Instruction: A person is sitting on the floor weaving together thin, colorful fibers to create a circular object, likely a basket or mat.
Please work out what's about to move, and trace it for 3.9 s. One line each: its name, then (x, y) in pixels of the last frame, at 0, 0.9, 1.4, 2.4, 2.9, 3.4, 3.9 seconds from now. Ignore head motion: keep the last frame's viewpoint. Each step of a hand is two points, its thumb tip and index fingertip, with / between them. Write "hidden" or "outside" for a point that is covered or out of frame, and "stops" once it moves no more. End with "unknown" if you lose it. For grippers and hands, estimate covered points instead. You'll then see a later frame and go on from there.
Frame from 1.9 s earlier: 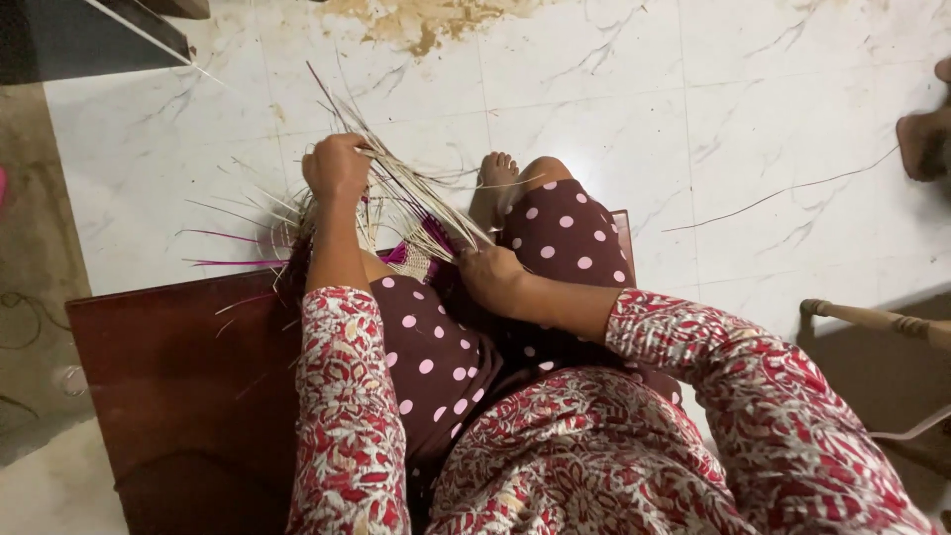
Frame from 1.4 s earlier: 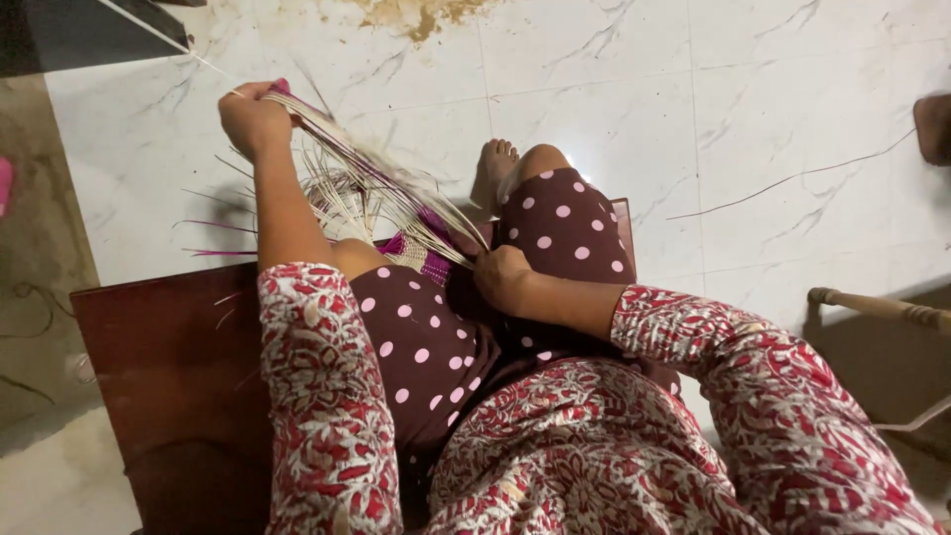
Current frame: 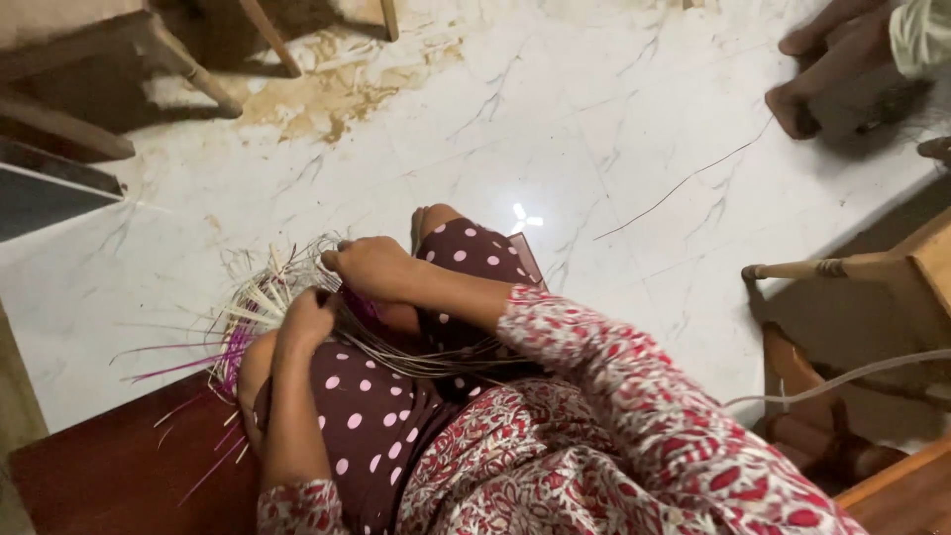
partly woven cream and magenta fiber basket: (290, 309) (297, 307) (297, 301) (291, 303) (292, 308) (279, 316) (267, 314)
left hand: (337, 300)/(336, 302) (283, 315)/(276, 322) (272, 313)/(276, 314) (222, 353)/(218, 365) (231, 378)/(258, 394) (224, 442)/(255, 442) (220, 452)/(252, 440)
right hand: (345, 268)/(336, 266) (378, 295)/(369, 291) (379, 293)/(369, 292) (362, 287)/(336, 267) (349, 285)/(333, 270) (344, 280)/(330, 268) (337, 286)/(321, 276)

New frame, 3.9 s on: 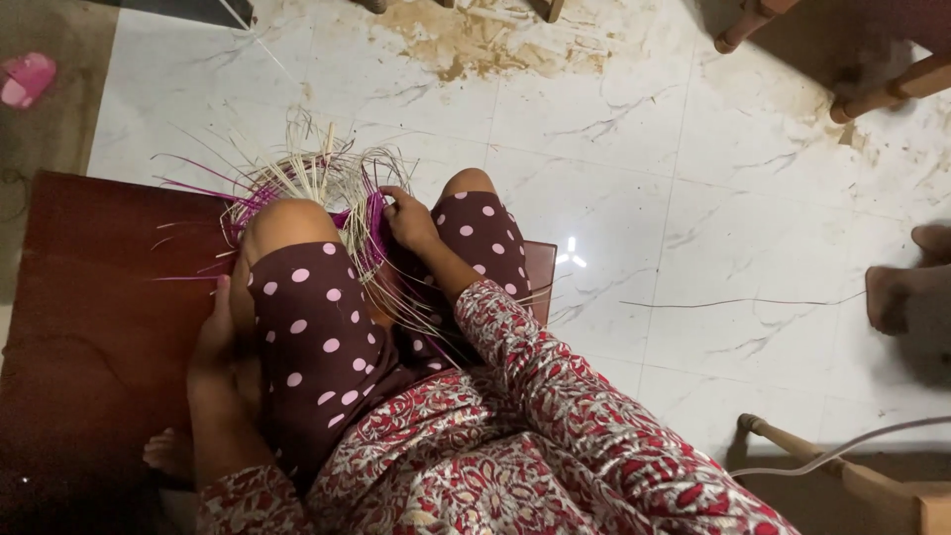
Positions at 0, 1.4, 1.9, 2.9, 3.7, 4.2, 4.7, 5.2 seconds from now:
partly woven cream and magenta fiber basket: (315, 198) (323, 209) (317, 212) (321, 207) (333, 216) (337, 205) (332, 212) (336, 214)
left hand: (210, 287)/(241, 294) (346, 209)/(348, 208) (330, 205)/(327, 207) (246, 266)/(242, 279) (338, 190)/(345, 181) (338, 184)/(340, 171) (348, 175)/(351, 170) (368, 191)/(357, 184)
right hand: (385, 210)/(377, 193) (401, 213)/(396, 206) (397, 215)/(392, 206) (409, 221)/(400, 212) (401, 229)/(402, 214) (418, 217)/(422, 200) (454, 194)/(452, 182) (455, 194)/(451, 185)

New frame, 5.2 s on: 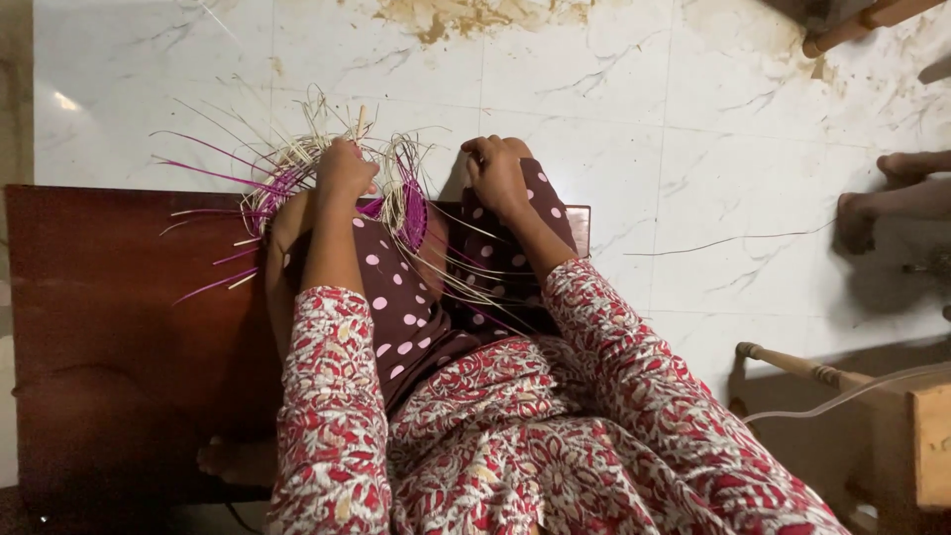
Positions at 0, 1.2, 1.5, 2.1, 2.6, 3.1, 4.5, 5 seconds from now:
left hand: (374, 165)/(359, 158) (364, 142)/(368, 140) (385, 202)/(394, 201) (394, 207)/(402, 193) (398, 197)/(403, 188) (404, 207)/(405, 202) (322, 155)/(320, 140) (324, 152)/(323, 139)
right hand: (469, 159)/(464, 150) (405, 225)/(419, 226) (434, 274)/(428, 249) (512, 312)/(493, 307) (512, 322)/(507, 325) (417, 211)/(421, 211) (399, 131)/(412, 170) (356, 171)/(376, 170)

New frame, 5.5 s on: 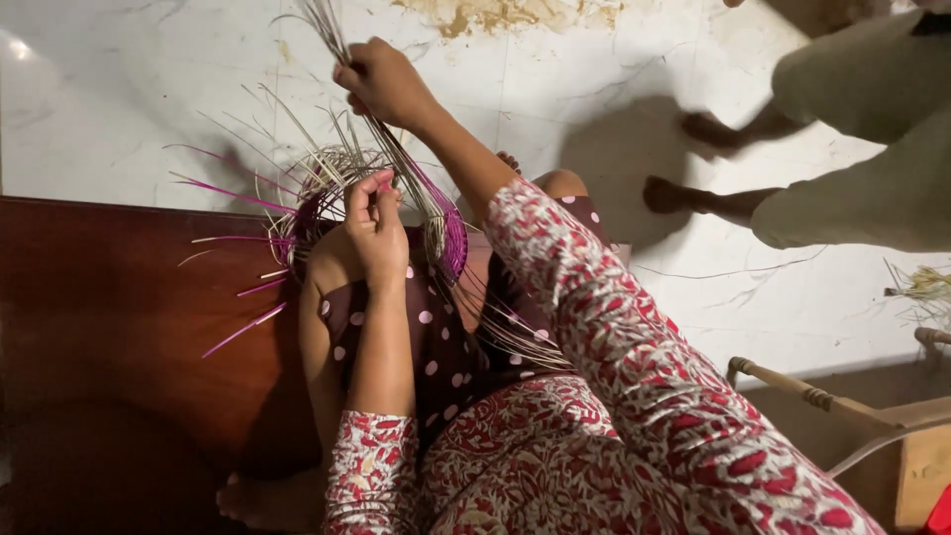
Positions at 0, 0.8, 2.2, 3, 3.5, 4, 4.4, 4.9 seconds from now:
partly woven cream and magenta fiber basket: (376, 211) (366, 210) (390, 209) (383, 208) (382, 197) (393, 202) (403, 202) (374, 208)
left hand: (388, 191)/(389, 175) (424, 188)/(432, 190) (443, 197)/(444, 200) (434, 193)/(433, 185) (469, 156)/(470, 151) (463, 197)/(452, 203) (457, 208)/(442, 205) (437, 205)/(430, 205)
right hand: (333, 69)/(342, 87) (474, 300)/(483, 311) (462, 196)/(455, 201) (448, 197)/(448, 205) (478, 165)/(479, 168) (607, 119)/(605, 125) (503, 141)/(490, 131) (433, 194)/(437, 213)

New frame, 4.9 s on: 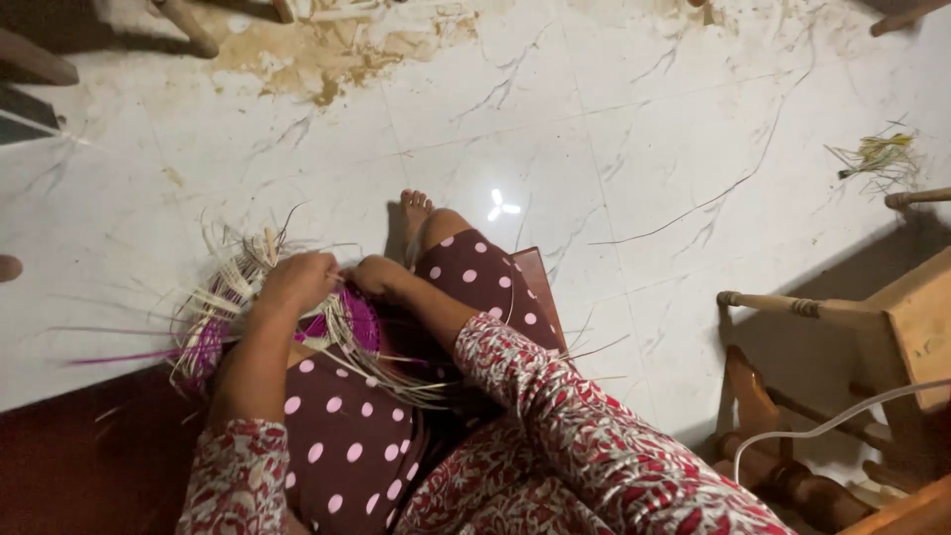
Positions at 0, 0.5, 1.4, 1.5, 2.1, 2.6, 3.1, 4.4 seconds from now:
left hand: (339, 287)/(335, 288) (344, 290)/(333, 282) (338, 283)/(339, 281) (333, 285)/(331, 271) (348, 265)/(332, 261) (346, 284)/(346, 285) (334, 292)/(328, 271) (333, 275)/(339, 266)
right hand: (339, 274)/(354, 288) (365, 240)/(366, 244) (342, 277)/(352, 287) (338, 273)/(351, 284) (316, 205)/(325, 210) (322, 209)/(330, 217) (349, 265)/(345, 279) (386, 152)/(381, 161)

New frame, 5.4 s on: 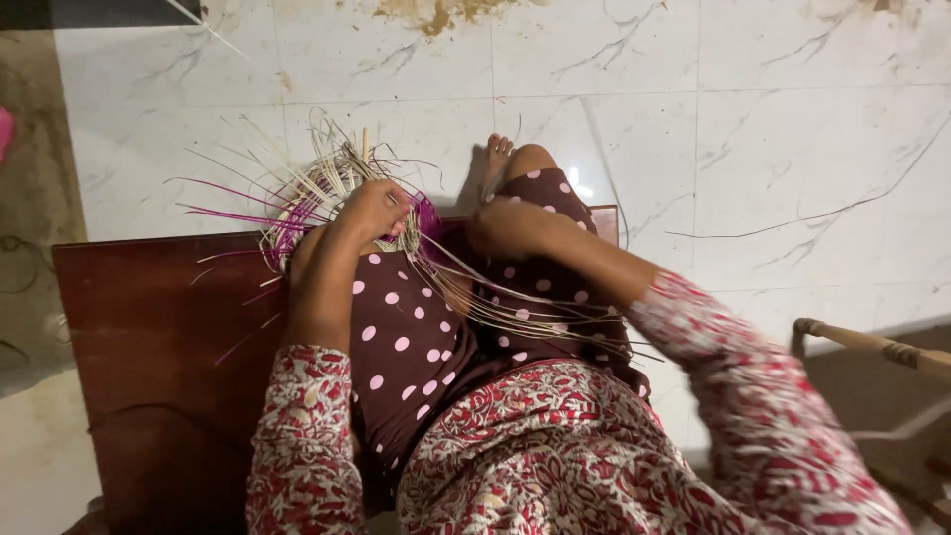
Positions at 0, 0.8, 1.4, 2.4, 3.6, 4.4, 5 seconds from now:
left hand: (404, 210)/(408, 205) (381, 219)/(379, 218) (385, 217)/(375, 215) (281, 314)/(284, 310) (401, 185)/(395, 190) (389, 111)/(348, 83) (399, 210)/(401, 207)
right hand: (483, 248)/(481, 250) (419, 191)/(424, 199) (418, 199)/(420, 202) (423, 202)/(421, 204) (427, 200)/(421, 195) (432, 203)/(430, 207) (432, 196)/(433, 200)

